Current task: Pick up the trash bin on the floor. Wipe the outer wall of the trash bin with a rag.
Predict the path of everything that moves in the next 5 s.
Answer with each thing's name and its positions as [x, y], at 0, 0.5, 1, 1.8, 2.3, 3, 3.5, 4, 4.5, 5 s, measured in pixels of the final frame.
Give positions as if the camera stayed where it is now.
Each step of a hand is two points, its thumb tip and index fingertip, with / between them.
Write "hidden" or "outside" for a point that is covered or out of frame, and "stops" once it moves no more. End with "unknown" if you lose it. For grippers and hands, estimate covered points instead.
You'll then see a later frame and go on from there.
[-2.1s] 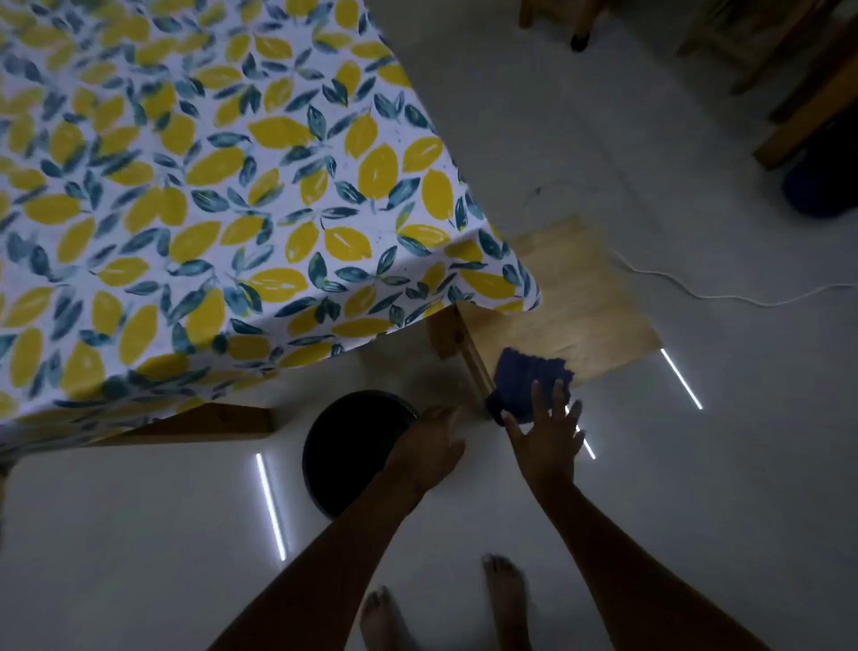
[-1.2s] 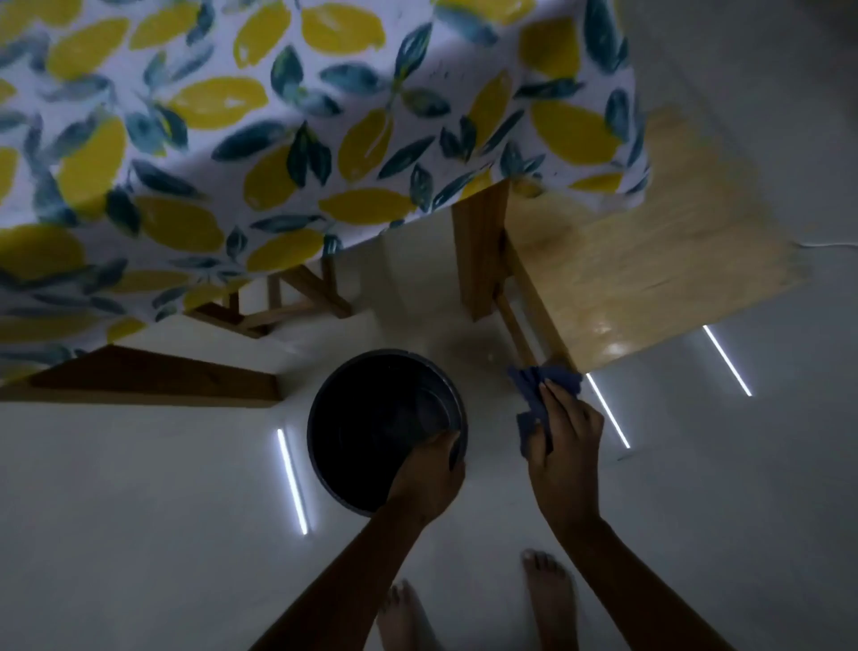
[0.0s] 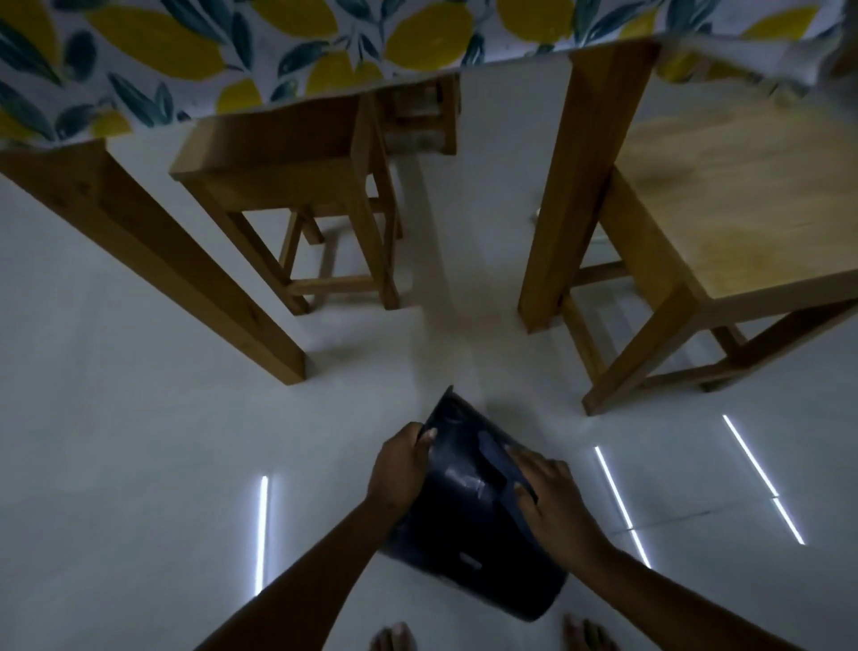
blue rag: [504, 470] [504, 457] [511, 491] [493, 475] [486, 462] [500, 477] [488, 463] [490, 445] [514, 438] [502, 474]
black plastic trash bin: [473, 507] [476, 501] [475, 503] [477, 502] [469, 493] [469, 494] [470, 485] [465, 481] [476, 470] [465, 474]
left hand: [434, 427]/[432, 448] [434, 424]/[436, 444] [430, 427]/[432, 446] [442, 413]/[441, 433] [443, 409]/[432, 427] [440, 405]/[431, 427] [442, 400]/[433, 418] [438, 402]/[431, 420] [424, 423]/[416, 443] [434, 404]/[431, 416]
right hand: [510, 487]/[504, 449] [502, 483]/[501, 439] [472, 505]/[473, 457] [464, 499]/[461, 455] [461, 483]/[459, 438] [477, 488]/[479, 443] [461, 487]/[453, 445] [488, 447]/[486, 412] [517, 431]/[518, 401] [483, 489]/[478, 449]

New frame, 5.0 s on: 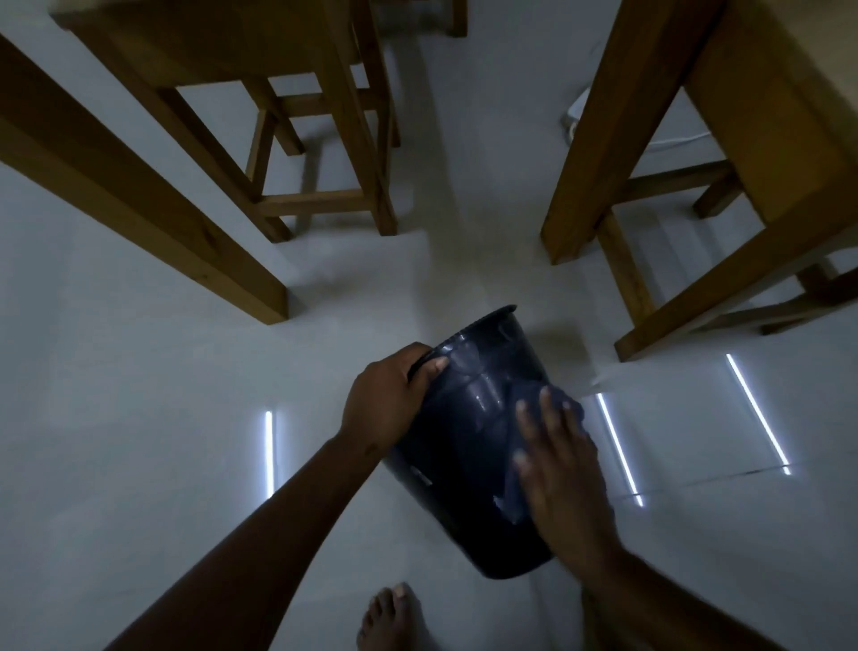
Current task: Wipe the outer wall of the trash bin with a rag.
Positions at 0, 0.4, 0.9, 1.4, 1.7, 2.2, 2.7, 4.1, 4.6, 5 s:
blue rag: [531, 440] [533, 435] [538, 448] [536, 445] [533, 421] [534, 440] [536, 446] [516, 428] [515, 407] [520, 402]
left hand: [442, 351]/[438, 365] [448, 344]/[443, 358] [464, 339]/[455, 349] [458, 343]/[447, 345] [460, 344]/[453, 345] [466, 343]/[458, 345] [465, 338]/[447, 362] [465, 344]/[452, 356] [464, 338]/[453, 355] [454, 355]/[451, 367]
right hand: [506, 458]/[498, 408] [516, 454]/[516, 402] [503, 477]/[493, 425] [511, 456]/[503, 405] [527, 432]/[528, 382] [491, 474]/[477, 427] [495, 488]/[483, 437] [487, 459]/[477, 406] [511, 418]/[507, 369] [519, 408]/[528, 356]

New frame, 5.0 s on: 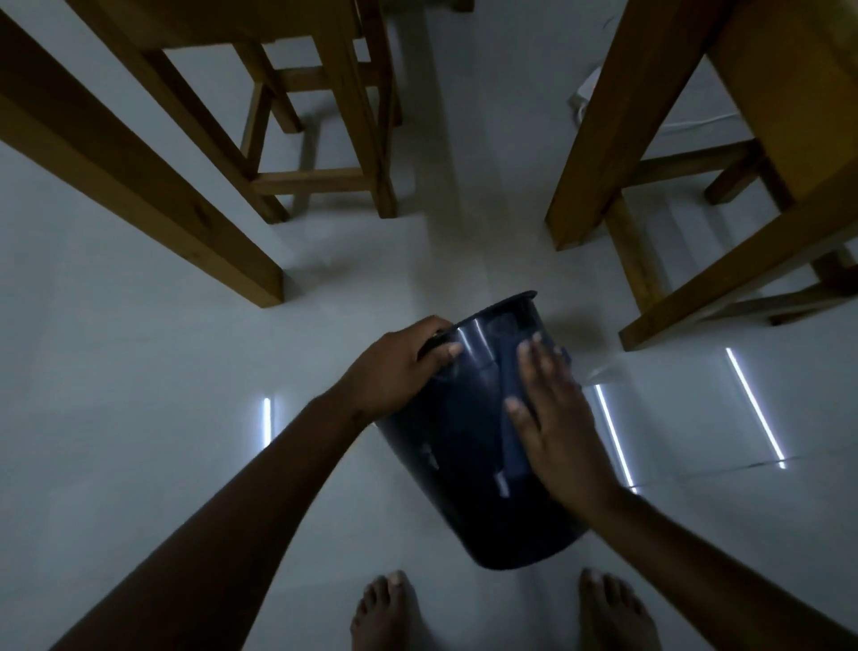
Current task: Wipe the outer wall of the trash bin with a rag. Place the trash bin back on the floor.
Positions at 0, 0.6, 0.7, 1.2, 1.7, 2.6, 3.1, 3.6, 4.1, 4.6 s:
blue rag: [520, 389] [542, 427] [520, 424] [529, 398] [546, 375] [552, 360] [557, 353] [601, 364] [681, 363] outside
black plastic trash bin: [483, 430] [492, 426] [498, 426] [499, 418] [504, 420] [529, 385] [520, 375] [487, 300] [492, 328] [579, 347]
left hand: [452, 340]/[448, 352] [468, 324]/[463, 341] [473, 323]/[465, 340] [446, 347]/[445, 360] [464, 332]/[464, 357] [467, 327]/[468, 353] [467, 322]/[453, 334] [518, 393]/[485, 393] [514, 460]/[505, 411] outside/[842, 173]
right hand: [519, 395]/[530, 341] [511, 447]/[507, 392] [487, 458]/[473, 400] [522, 398]/[529, 345] [552, 369]/[559, 327] [540, 356]/[552, 310] [554, 349]/[557, 317] [626, 333]/[611, 298] [703, 355]/[689, 303] outside

